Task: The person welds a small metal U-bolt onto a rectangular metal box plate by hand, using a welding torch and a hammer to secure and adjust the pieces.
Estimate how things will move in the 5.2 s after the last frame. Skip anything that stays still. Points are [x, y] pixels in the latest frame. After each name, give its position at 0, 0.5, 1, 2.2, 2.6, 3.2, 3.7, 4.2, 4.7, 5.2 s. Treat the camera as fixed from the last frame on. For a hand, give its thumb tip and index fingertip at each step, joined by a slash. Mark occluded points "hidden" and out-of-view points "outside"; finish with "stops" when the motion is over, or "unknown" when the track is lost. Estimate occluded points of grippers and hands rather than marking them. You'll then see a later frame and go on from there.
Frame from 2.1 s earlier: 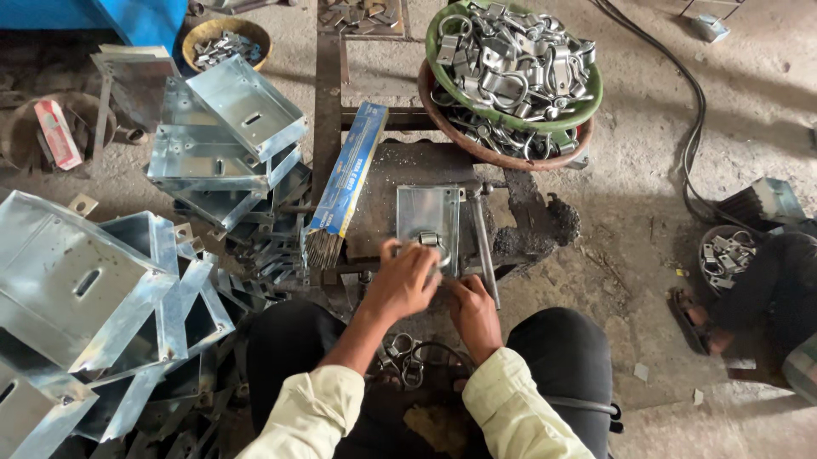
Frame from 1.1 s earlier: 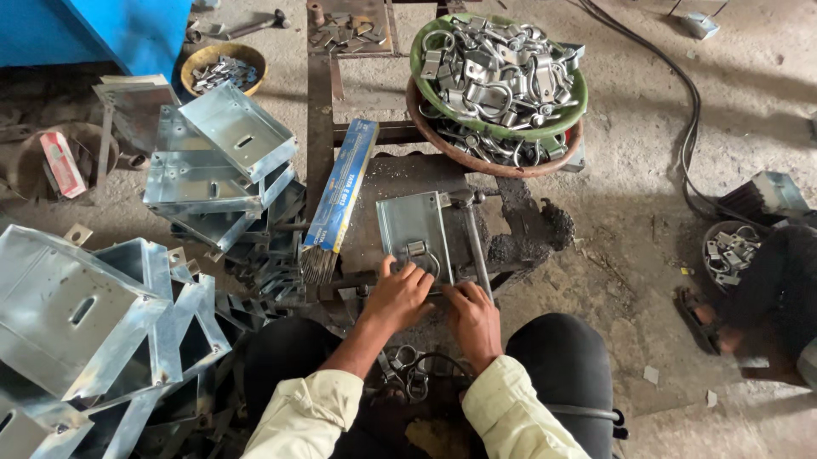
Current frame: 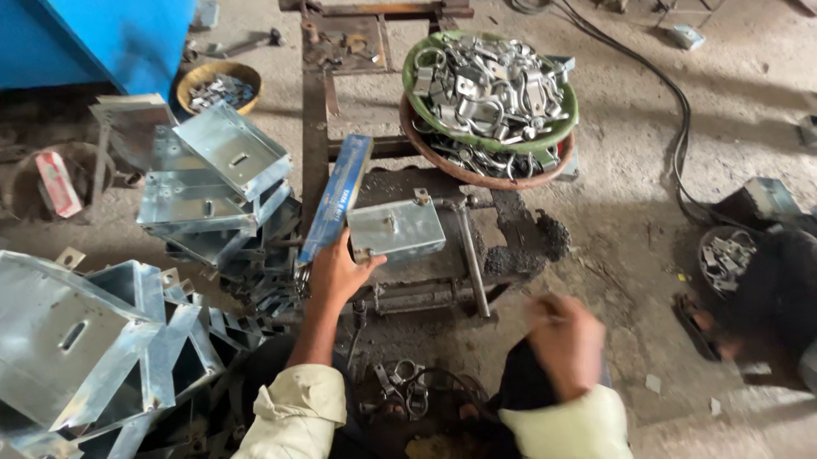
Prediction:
red and black welding electrode holder: hidden hidden [639, 292] [478, 275] [474, 278] [480, 279] [478, 279] [493, 277] [411, 308] [408, 301]
left hand: [385, 255]/[352, 226] [359, 238]/[346, 229] [349, 249]/[344, 240] [340, 252]/[335, 243] [341, 251]/[336, 243] [340, 253]/[336, 245] [340, 252]/[336, 244] [339, 249]/[335, 242] [317, 248]/[312, 241] [306, 247]/[304, 241]
right hand: [534, 305]/[538, 299] [632, 395]/[626, 397] [635, 296]/[626, 284] [448, 309]/[490, 266] [445, 314]/[490, 271] [453, 311]/[495, 272] [458, 307]/[492, 272] [456, 318]/[512, 273] [416, 345]/[406, 307] [408, 339]/[402, 298]

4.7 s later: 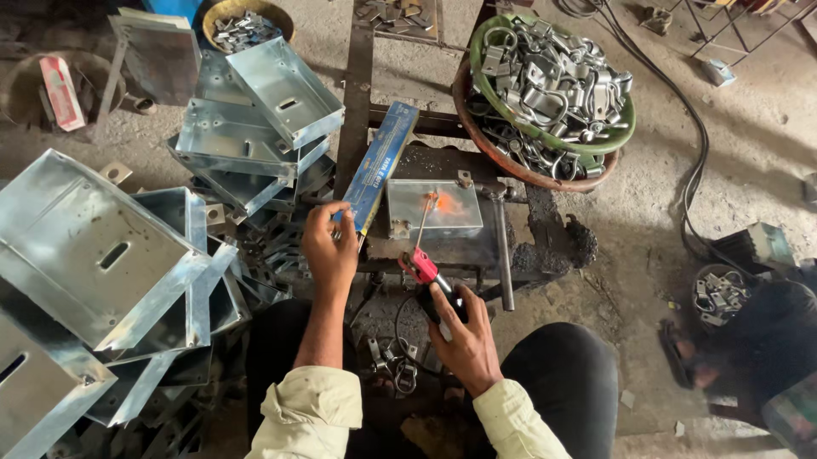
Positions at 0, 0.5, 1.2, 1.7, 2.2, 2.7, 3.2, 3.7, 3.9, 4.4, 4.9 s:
metal box with ring latch: [434, 209] [434, 209] [434, 209] [434, 209] [434, 209] [434, 209] [434, 209] [445, 208] [458, 208] [552, 18] hidden
slotted rectangular metal box: [286, 92] [286, 92] [286, 92] [286, 92] [286, 92] [286, 92] [286, 92] [286, 92] [286, 92] [286, 92] [315, 67]
red and black welding electrode holder: [437, 287] [437, 280] [424, 280] [422, 279] [416, 282] [479, 309] [658, 401] hidden hidden hidden hidden
left hand: [349, 213]/[345, 205] [338, 210]/[336, 204] [334, 208]/[334, 202] [334, 208]/[333, 202] [332, 209]/[332, 204] [338, 213]/[343, 209] [397, 220]/[396, 185] [414, 240]/[392, 168] [443, 244]/[394, 187] [532, 92]/[510, 69] [363, 105]/[352, 77]
right hand: [434, 325]/[434, 285] [429, 317]/[434, 276] [425, 322]/[420, 280] [422, 321]/[419, 279] [422, 322]/[414, 282] [455, 328]/[493, 304] [676, 401]/[655, 384] [667, 400]/[664, 392] [659, 384]/[654, 373] [595, 372]/[590, 363] [588, 341]/[583, 331]

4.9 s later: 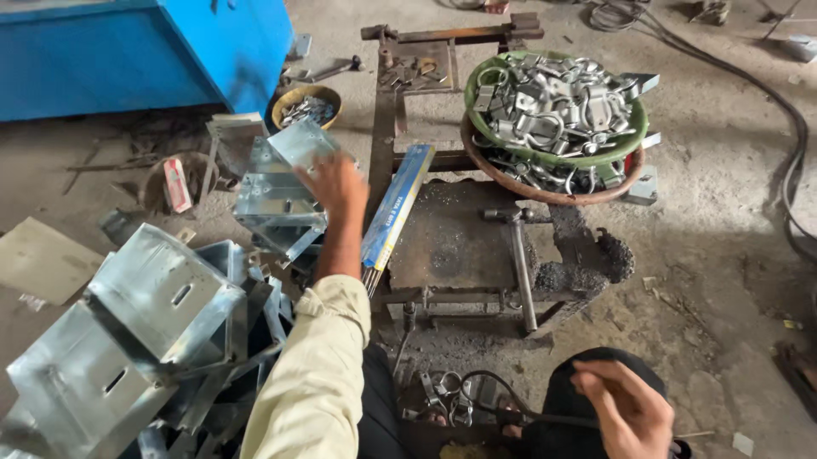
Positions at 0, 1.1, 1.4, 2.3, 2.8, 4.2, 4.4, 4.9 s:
slotted rectangular metal box: [306, 150] [444, 298] [463, 308] [415, 255] [417, 264] [451, 288] stops
metal U-bolt ring latch: hidden hidden [510, 145] [551, 297] [554, 297] [455, 286] [464, 311] [457, 301]
left hand: [355, 172]/[341, 151] [447, 355]/[457, 345] [446, 363]/[455, 362] [386, 279]/[396, 282] [427, 276]/[419, 251] [472, 334]/[440, 264] [478, 348]/[458, 281] [490, 345]/[470, 310]
right hand: [590, 376]/[585, 366] [485, 169]/[500, 132] [493, 154]/[502, 148] [544, 280]/[555, 292] [551, 280]/[562, 293] [459, 289]/[451, 284] [467, 304]/[461, 297] [515, 317]/[531, 313]

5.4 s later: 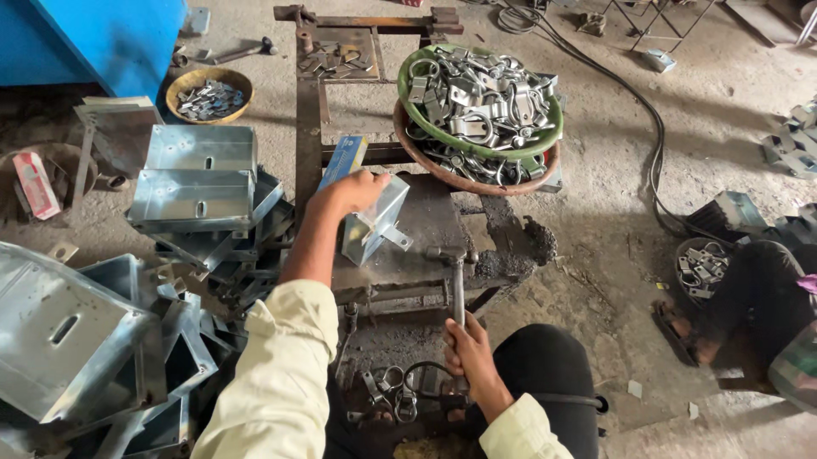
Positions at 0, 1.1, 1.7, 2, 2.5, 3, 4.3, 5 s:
slotted rectangular metal box: [375, 218] [380, 222] [383, 219] [386, 218] [381, 212] [389, 228] [396, 229] [396, 229]
steel hammer: [458, 306] [445, 227] [421, 254] [429, 242] [469, 269] [455, 246] stops
red and black welding electrode holder: hidden hidden hidden hidden hidden hidden [552, 266] [461, 287]
left hand: [388, 173]/[371, 201] [383, 165]/[377, 185] [383, 172]/[376, 187] [384, 170]/[378, 186] [341, 218]/[358, 215] [375, 228]/[371, 214] [386, 218]/[384, 213] [385, 217]/[384, 215]
right hand: [448, 320]/[448, 318] [452, 275]/[460, 241] [423, 291]/[434, 258] [431, 291]/[440, 258] [466, 300]/[476, 271] [496, 267]/[498, 248] [552, 277]/[545, 266] [441, 297]/[468, 276]

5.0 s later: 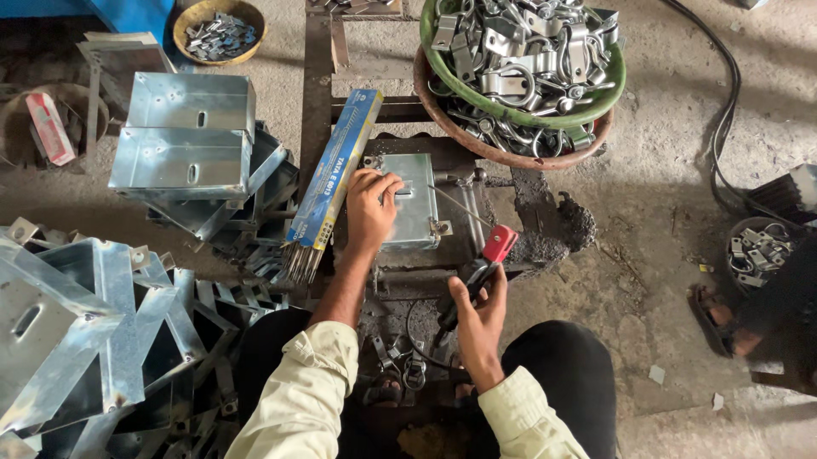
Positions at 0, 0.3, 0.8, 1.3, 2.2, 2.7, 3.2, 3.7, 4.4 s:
slotted rectangular metal box: [406, 200] [406, 200] [406, 200] [406, 200] [406, 200] [406, 200] [406, 200] [406, 193] [397, 234]
red and black welding electrode holder: [480, 270] [473, 270] [472, 268] [470, 267] [470, 266] [505, 267] [664, 400] hidden hidden
left hand: [398, 183]/[396, 181] [397, 183]/[397, 182] [399, 183]/[399, 180] [395, 184]/[398, 176] [396, 181]/[402, 173] [395, 179]/[397, 177] [410, 194]/[391, 174] [444, 232]/[370, 212] [326, 276]/[410, 272]
right hand: [456, 282]/[490, 257] [443, 288]/[488, 256] [441, 289]/[484, 255] [444, 289]/[477, 253] [448, 290]/[480, 255] [489, 275]/[515, 252] [695, 394]/[687, 368] [673, 411]/[675, 403] [476, 375]/[486, 350]

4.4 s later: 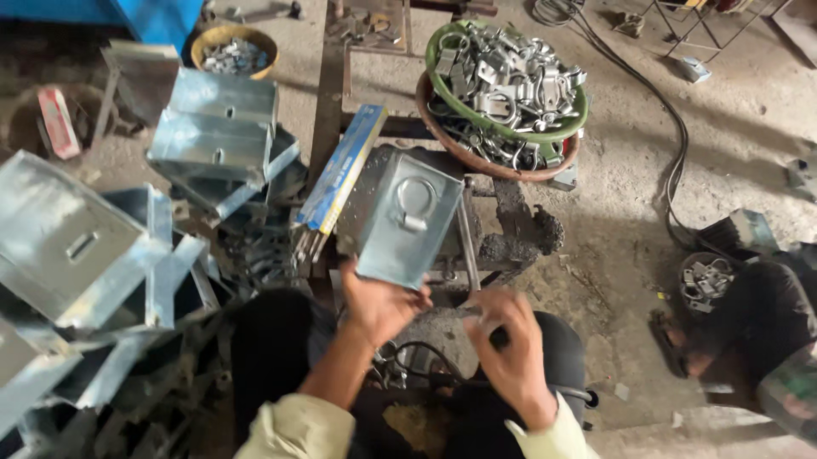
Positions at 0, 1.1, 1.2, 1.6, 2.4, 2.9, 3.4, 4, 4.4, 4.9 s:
slotted rectangular metal box: [410, 221] [415, 230] [415, 216] [422, 222] [423, 207] stops
red and black welding electrode holder: hidden hidden hidden hidden [498, 247] [484, 249] stops
metal U-bolt ring latch: [414, 204] [409, 244] hidden hidden hidden hidden hidden hidden hidden hidden
left hand: [354, 252]/[418, 254] [372, 268]/[431, 271] [395, 243]/[414, 255] [385, 260]/[376, 190] [373, 243]/[369, 211] [370, 230]/[365, 202] stops
right hand: [471, 325]/[478, 303] [547, 322]/[580, 306] [649, 364]/[658, 365] [605, 421]/[590, 418] [474, 267]/[516, 241] [459, 272]/[501, 241] stops

